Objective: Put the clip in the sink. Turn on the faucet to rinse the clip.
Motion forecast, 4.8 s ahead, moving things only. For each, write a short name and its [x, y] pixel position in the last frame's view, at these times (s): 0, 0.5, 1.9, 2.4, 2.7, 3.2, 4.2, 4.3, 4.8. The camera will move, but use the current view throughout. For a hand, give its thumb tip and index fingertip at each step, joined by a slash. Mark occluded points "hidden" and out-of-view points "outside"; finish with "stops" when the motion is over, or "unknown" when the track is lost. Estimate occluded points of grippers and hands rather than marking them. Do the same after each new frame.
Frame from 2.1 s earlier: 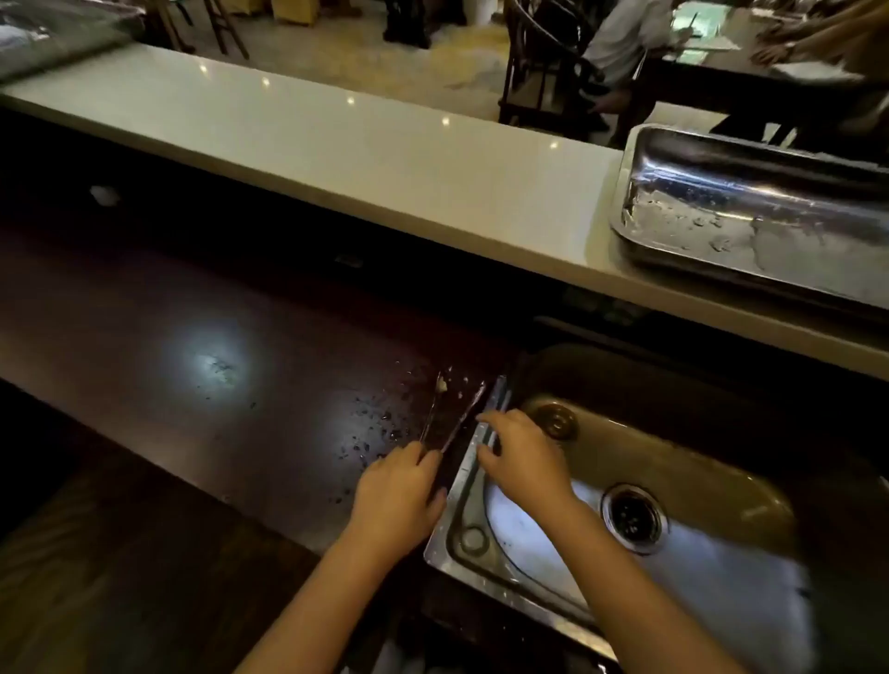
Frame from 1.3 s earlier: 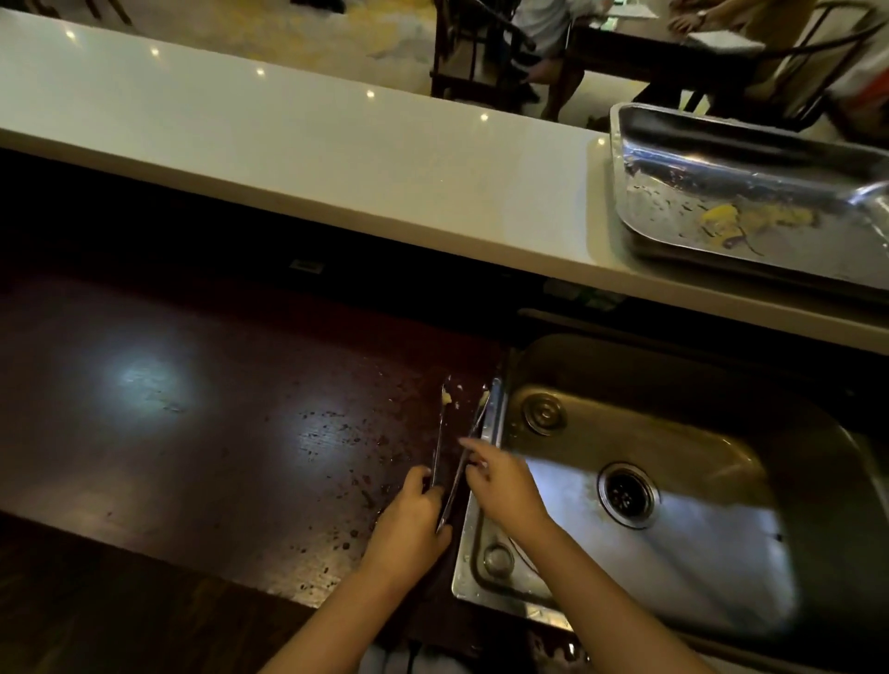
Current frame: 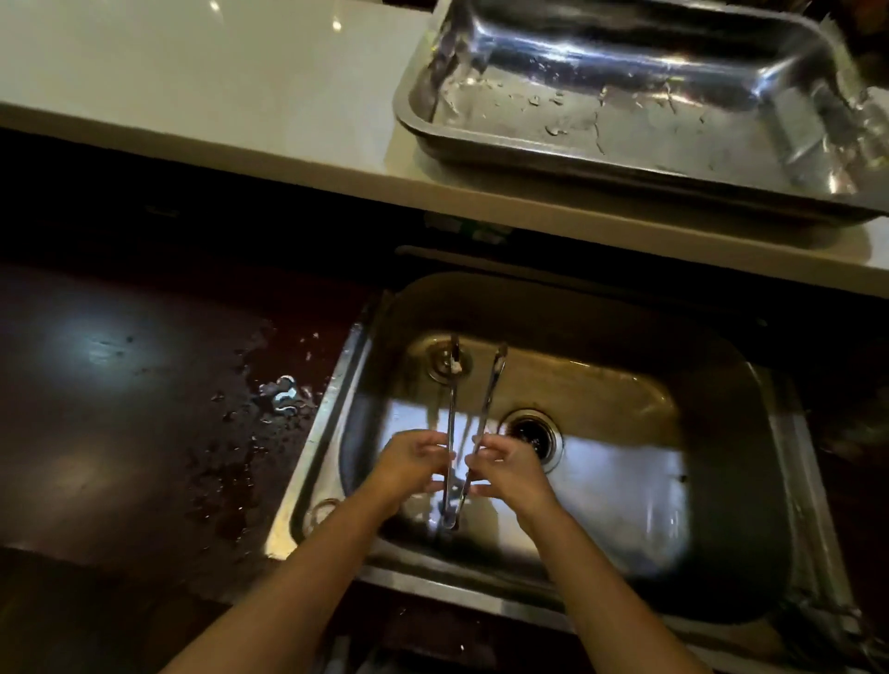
metal tongs: [465, 434] [479, 453] [506, 487] [506, 487] [506, 487] [506, 487] [476, 452] [477, 453] [526, 451]
faucet lever handle: hidden hidden hidden hidden [862, 639] [827, 600] stops
left hand: [452, 459]/[454, 446] [467, 467]/[472, 463] [594, 562]/[588, 515] [595, 559]/[586, 505] [592, 559]/[583, 504] [587, 559]/[575, 511] [464, 461]/[458, 447] [460, 461]/[459, 449] [517, 463]/[520, 455]
right hand: [468, 461]/[463, 448] [482, 475]/[479, 473] [765, 640]/[822, 585] [766, 644]/[830, 592] [764, 618]/[836, 573] [734, 594]/[747, 556] [488, 457]/[495, 441] [491, 457]/[494, 441] [519, 457]/[526, 445]

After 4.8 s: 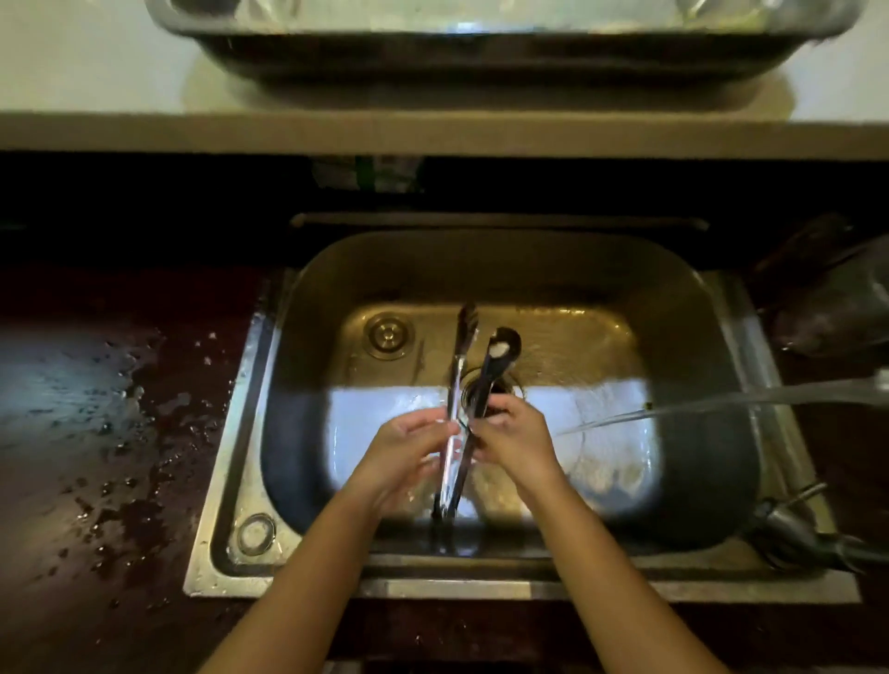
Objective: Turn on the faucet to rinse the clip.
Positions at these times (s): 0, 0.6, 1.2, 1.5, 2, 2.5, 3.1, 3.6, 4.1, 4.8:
metal tongs: [465, 414] [599, 443] [594, 452] [612, 450] [628, 403] [661, 416] [645, 437] [655, 453] [617, 424] [686, 420]
left hand: [457, 429]/[462, 419] [580, 478]/[573, 466] [583, 478]/[588, 474] [590, 486]/[600, 481] [605, 431]/[612, 428] [640, 429]/[673, 433] [641, 471]/[644, 495] [634, 503]/[638, 521] [595, 471]/[605, 489] [651, 448]/[664, 464]
right hand: [461, 421]/[470, 406] [614, 447]/[611, 397] [622, 465]/[592, 407] [642, 448]/[621, 387] [628, 528]/[569, 484] [649, 410]/[643, 413] [653, 418]/[722, 384] [668, 387]/[673, 379] [659, 390]/[653, 349] [694, 464]/[671, 407]

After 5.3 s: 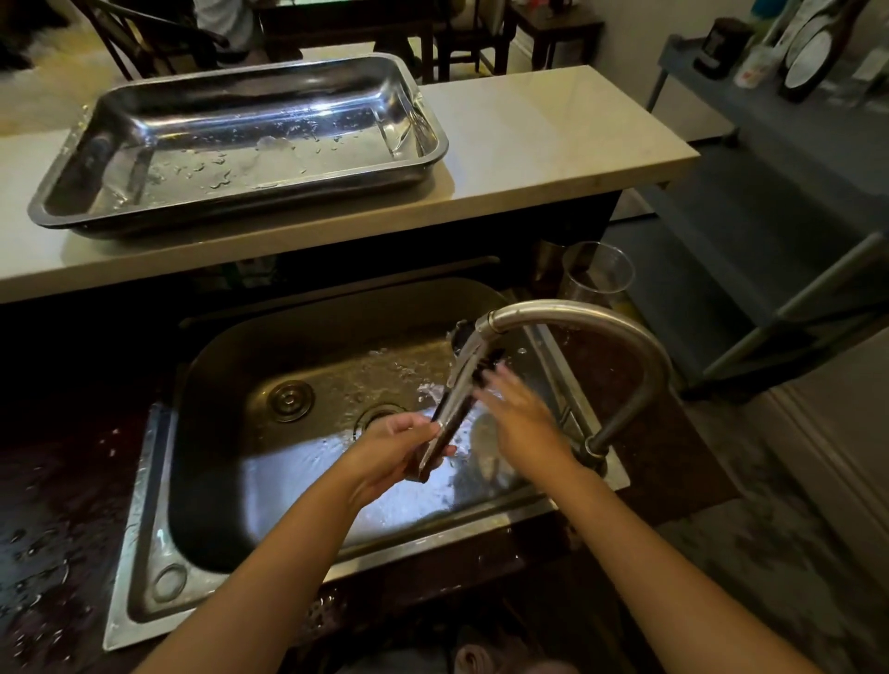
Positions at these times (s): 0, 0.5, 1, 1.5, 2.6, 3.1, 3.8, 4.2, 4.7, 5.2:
metal tongs: [454, 400] [443, 416] [432, 438] [421, 438] [427, 440] [436, 438] [432, 431] [454, 390] [438, 418] [460, 392]
left hand: [438, 427]/[439, 436] [428, 442]/[451, 444] [421, 459]/[431, 461] [408, 467]/[420, 460] [412, 458]/[421, 472] [421, 467]/[430, 469] [437, 420]/[447, 425] [438, 426]/[445, 433] [436, 425]/[446, 434] [432, 442]/[441, 447]
right hand: [503, 420]/[468, 383] [460, 377]/[445, 381] [445, 392]/[474, 389] [436, 377]/[461, 368] [441, 382]/[446, 378] [479, 335]/[470, 354] [447, 373]/[457, 357] [478, 341]/[485, 328] [465, 364]/[468, 350] [492, 340]/[479, 340]

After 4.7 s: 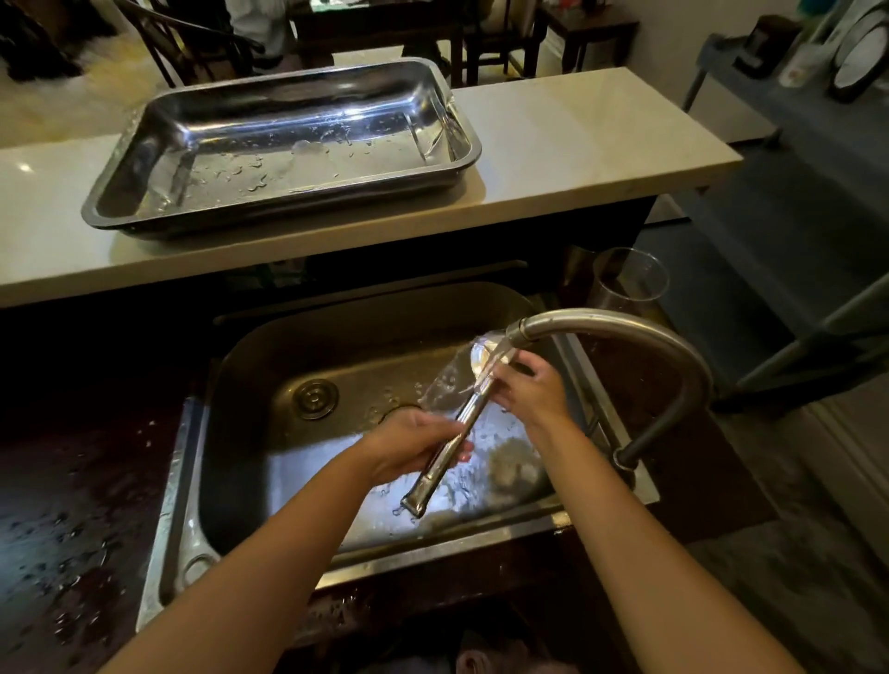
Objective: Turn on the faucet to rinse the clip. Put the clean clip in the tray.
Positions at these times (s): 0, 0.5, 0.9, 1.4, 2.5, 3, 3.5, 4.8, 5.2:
metal tongs: [463, 422] [485, 398] [474, 396] [490, 399] [485, 384] [481, 353] [482, 365] [397, 426] [384, 482]
faucet lever handle: [594, 428] [594, 428] [594, 428] [594, 428] [594, 428] [594, 428] [607, 444] [585, 447] [585, 447]
left hand: [461, 430]/[470, 440] [456, 447]/[465, 452] [470, 432]/[478, 444] [464, 441]/[468, 415] [473, 416]/[487, 427] [476, 383]/[490, 388] [476, 401]/[490, 408] [377, 431]/[399, 438] [377, 471]/[380, 478]
right hand: [491, 369]/[494, 355] [519, 345]/[505, 346] [473, 400]/[469, 400] [458, 401]/[467, 412] [481, 375]/[470, 390] [538, 460]/[551, 423] [553, 436]/[584, 397] [407, 415]/[401, 419] [392, 469]/[393, 475]

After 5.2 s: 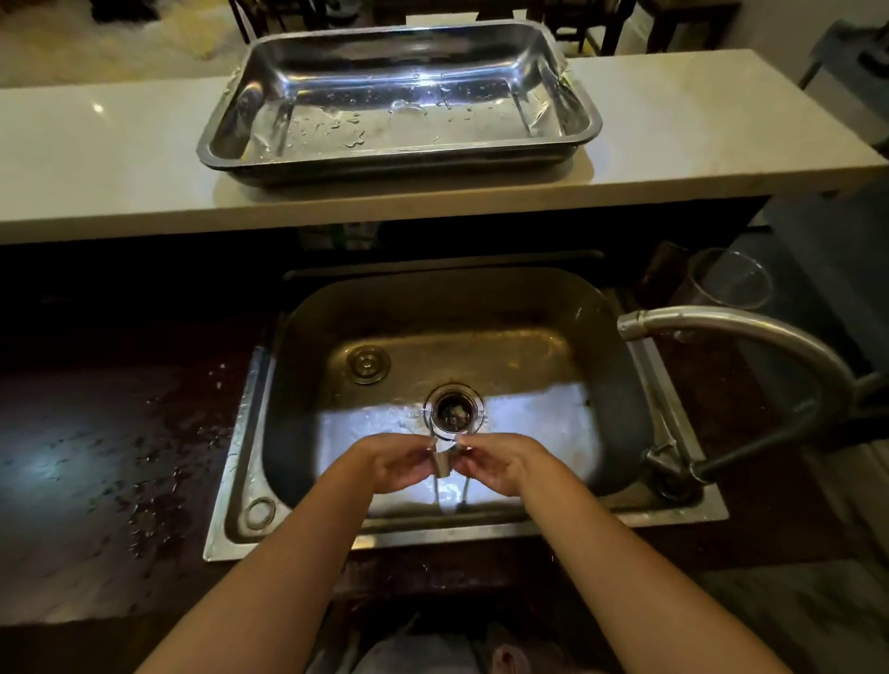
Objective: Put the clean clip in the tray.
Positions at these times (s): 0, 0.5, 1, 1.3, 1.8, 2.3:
metal tongs: [444, 456] [426, 381] [397, 209] outside [398, 15] [411, 112]
left hand: [437, 445]/[442, 452] [416, 399]/[416, 369] [377, 260]/[373, 209] outside [379, 14]/[378, 3] [400, 111]/[401, 108]
right hand: [452, 445]/[455, 451] [433, 395]/[431, 377] [409, 258]/[412, 212] outside [407, 8]/outside [419, 107]/[429, 92]

